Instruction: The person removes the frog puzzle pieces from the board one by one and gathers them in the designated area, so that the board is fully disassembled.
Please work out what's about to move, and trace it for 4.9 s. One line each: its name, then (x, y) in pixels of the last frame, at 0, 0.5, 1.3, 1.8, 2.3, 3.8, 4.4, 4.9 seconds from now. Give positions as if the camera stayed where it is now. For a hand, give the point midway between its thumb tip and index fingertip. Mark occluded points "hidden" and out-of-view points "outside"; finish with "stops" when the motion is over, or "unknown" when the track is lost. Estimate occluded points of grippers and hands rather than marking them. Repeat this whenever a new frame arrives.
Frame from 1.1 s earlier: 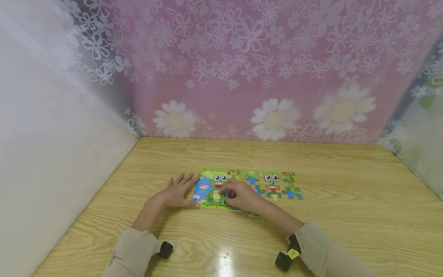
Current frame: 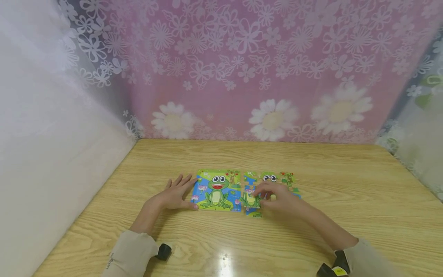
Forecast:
frog belly puzzle piece: (251, 200) (271, 204) (275, 209) stops
blue pond corner puzzle piece: (234, 202) (234, 202) (234, 202) (234, 202) (234, 202) (234, 203) (234, 202) (245, 199)
right hand: (261, 198) (282, 203) (284, 209) (283, 209) (280, 205) (236, 201) (236, 201) (250, 199)

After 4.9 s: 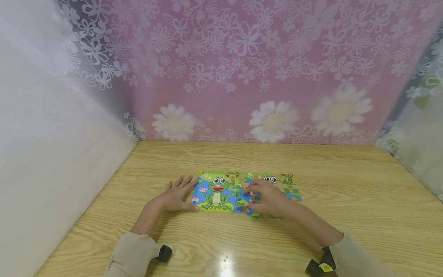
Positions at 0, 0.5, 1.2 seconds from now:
blue pond corner puzzle piece: (246, 200) (276, 200) (296, 206)
right hand: (250, 200) (280, 202) (304, 211)

